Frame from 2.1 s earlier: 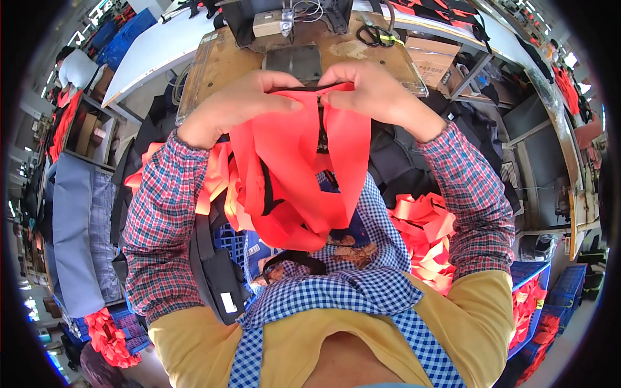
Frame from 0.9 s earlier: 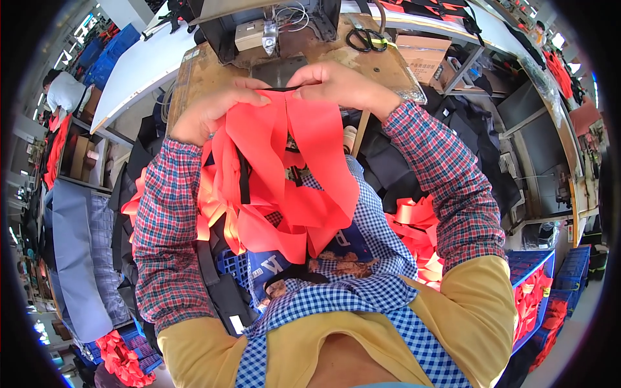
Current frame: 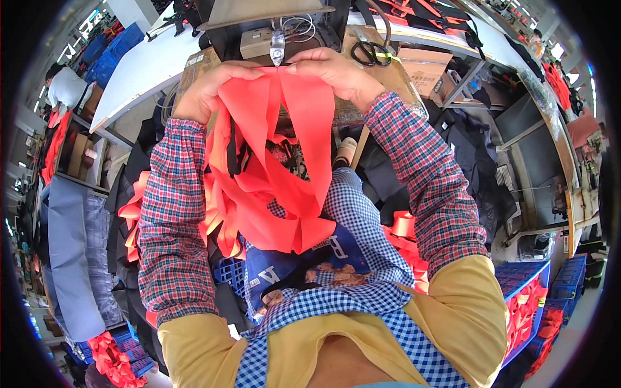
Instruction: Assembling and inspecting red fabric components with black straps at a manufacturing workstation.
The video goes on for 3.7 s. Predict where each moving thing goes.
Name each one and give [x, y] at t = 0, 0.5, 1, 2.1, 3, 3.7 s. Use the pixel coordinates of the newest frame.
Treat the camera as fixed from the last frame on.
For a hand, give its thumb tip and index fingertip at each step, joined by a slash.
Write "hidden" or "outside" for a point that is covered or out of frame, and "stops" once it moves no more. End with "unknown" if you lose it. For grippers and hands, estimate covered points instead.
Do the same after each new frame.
bunch of linked red straps with black strips: [267, 155] [265, 153] [267, 155] [246, 167] [296, 226] [259, 174]
left hand: [257, 76]/[271, 70] [260, 69]/[271, 67] [260, 65]/[270, 63] [224, 71]/[235, 67] [324, 187]/[319, 168] [277, 108]/[277, 110]
right hand: [291, 69]/[284, 69] [291, 66]/[284, 65] [291, 62]/[284, 62] [339, 70]/[329, 70] [345, 185]/[344, 147] [313, 111]/[303, 104]

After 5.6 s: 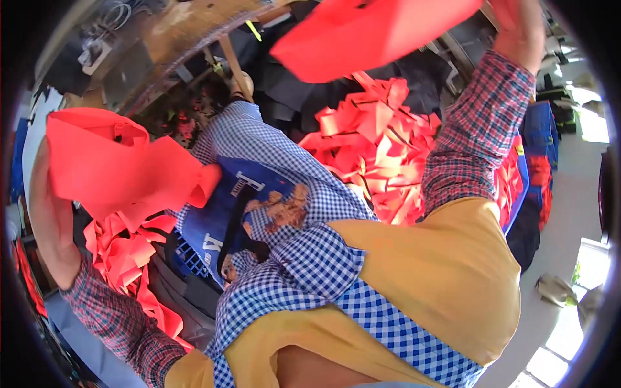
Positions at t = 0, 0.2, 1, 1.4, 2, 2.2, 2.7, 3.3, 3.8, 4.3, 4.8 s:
bunch of linked red straps with black strips: [121, 170] [193, 133] [253, 146] [279, 173] [208, 187] [198, 169] [140, 162] [134, 137] stops
left hand: [45, 147]/[61, 126] [128, 105]/[139, 35] [299, 314]/[304, 296] [239, 173]/[254, 132] [183, 151]/[175, 136] [156, 134]/[162, 127] [102, 103]/[114, 98] [94, 83]/[106, 77] [91, 80]/[104, 72] stops

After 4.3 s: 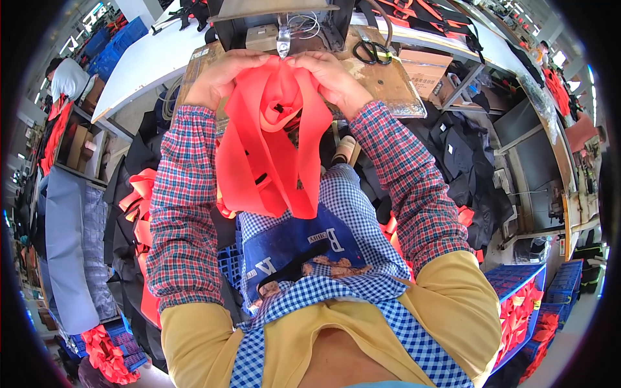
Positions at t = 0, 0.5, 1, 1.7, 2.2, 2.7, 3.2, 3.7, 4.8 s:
bunch of linked red straps with black strips: [270, 136] [269, 137] [261, 137] [338, 216] [300, 225] [327, 242] [333, 238] [282, 210] [250, 140]
red fabric strap: hidden hidden hidden [423, 174] [370, 221] [445, 227] [470, 240] hidden hidden
red fabric strap: hidden hidden hidden hidden hidden hidden [385, 217] [360, 178] [323, 123]
left hand: [266, 57]/[274, 59] [263, 56]/[271, 58] [234, 54]/[242, 53] [370, 175]/[349, 181] [330, 187]/[307, 180] [391, 214]/[386, 200] [363, 212]/[356, 196] [308, 165]/[309, 150] [263, 65]/[272, 63]
right hand: [292, 61]/[285, 62] [291, 61]/[284, 61] [319, 49]/[312, 48] [445, 140]/[437, 134] [368, 187]/[362, 161] [528, 188]/[491, 143] [381, 218]/[378, 190] [339, 153]/[335, 144] [297, 63]/[291, 65]

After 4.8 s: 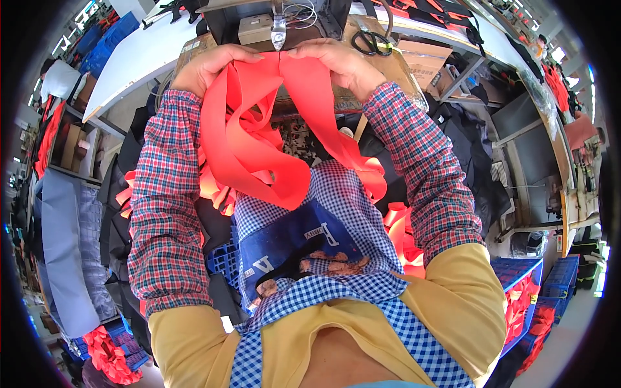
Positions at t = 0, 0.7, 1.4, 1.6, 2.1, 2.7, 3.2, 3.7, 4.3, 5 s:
bunch of linked red straps with black strips: [244, 136] [243, 128] [247, 142] [288, 180] [393, 224] [303, 191] [269, 152] [262, 135] stops
red fabric strap: [320, 116] [316, 111] [461, 139] [490, 191] hidden hidden hidden hidden hidden hidden
left hand: [257, 57]/[266, 55] [254, 49]/[265, 52] [253, 65]/[262, 59] [315, 101]/[325, 86] [382, 214]/[366, 197] [308, 144]/[304, 138] [269, 80]/[274, 78] [257, 60]/[265, 56] [253, 56]/[262, 49] [258, 50]/[266, 48]
right hand: [294, 54]/[286, 56] [290, 44]/[281, 46] [546, 116]/[541, 106] [571, 154]/[572, 146] [438, 183]/[431, 170] [342, 138]/[341, 122] [298, 88]/[293, 86] [287, 64]/[282, 62] [287, 58]/[279, 57] [289, 54]/[280, 54]

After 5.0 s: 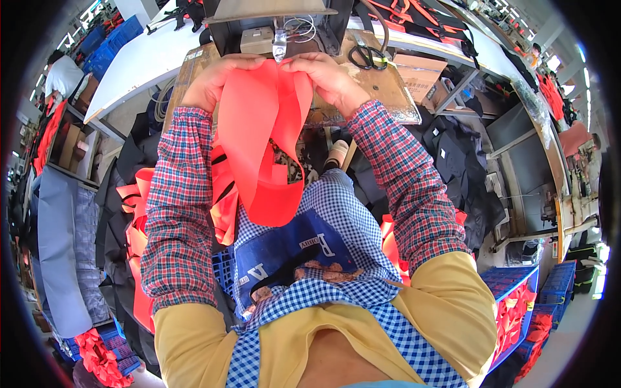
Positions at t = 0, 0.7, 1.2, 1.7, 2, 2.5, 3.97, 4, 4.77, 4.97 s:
bunch of linked red straps with black strips: [258, 141] [241, 132] [308, 204] [277, 273] [299, 311] [296, 248] [241, 141] [241, 142] [217, 154] [220, 166]
red fabric strap: hidden hidden hidden hidden hidden [362, 232] [316, 162] [316, 162] [373, 130] [467, 179]
left hand: [259, 60]/[266, 58] [212, 58]/[222, 54] [253, 205]/[260, 177] [302, 342]/[307, 329] [352, 297]/[354, 260] [329, 205]/[323, 177] [259, 63]/[267, 63] [260, 62]/[267, 63] [192, 70]/[202, 66] [182, 107]/[191, 95]
right hand: [288, 65]/[280, 65] [339, 59]/[332, 58] [304, 183]/[300, 174] [358, 231]/[360, 219] [422, 259]/[415, 255] [358, 193]/[355, 171] [287, 66]/[280, 64] [287, 66]/[280, 64] [430, 53]/[427, 49] [562, 153]/[558, 148]

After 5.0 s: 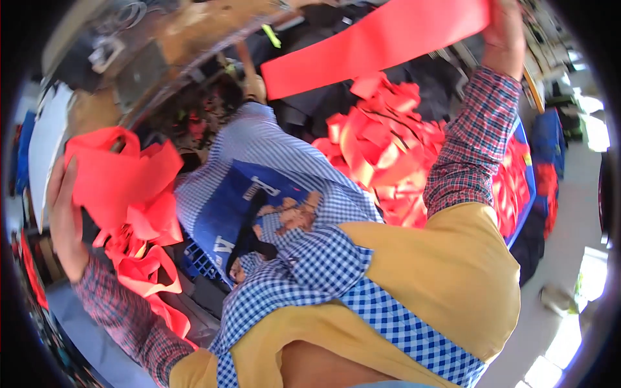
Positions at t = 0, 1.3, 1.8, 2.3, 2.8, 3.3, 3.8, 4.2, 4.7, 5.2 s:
bunch of linked red straps with black strips: [126, 184] [184, 166] [151, 150] [142, 138] [140, 136] [142, 133] [141, 130] [119, 151] [153, 209] [214, 220]
left hand: [68, 167]/[72, 150] [153, 129]/[152, 119] [113, 101]/[124, 95] [103, 82]/[115, 76] [100, 83]/[112, 75] [102, 77]/[111, 69] [99, 78]/[108, 69] [67, 111]/[76, 98] [115, 173]/[146, 160] [205, 167]/[191, 143]
right hand: outside [183, 99]/[175, 90] [145, 86]/[138, 88] [130, 65]/[124, 68] [126, 65]/[121, 67] [128, 60]/[122, 63] [127, 57]/[122, 61] [155, 23]/[149, 27] [189, 126]/[176, 109] [226, 128]/[193, 82]

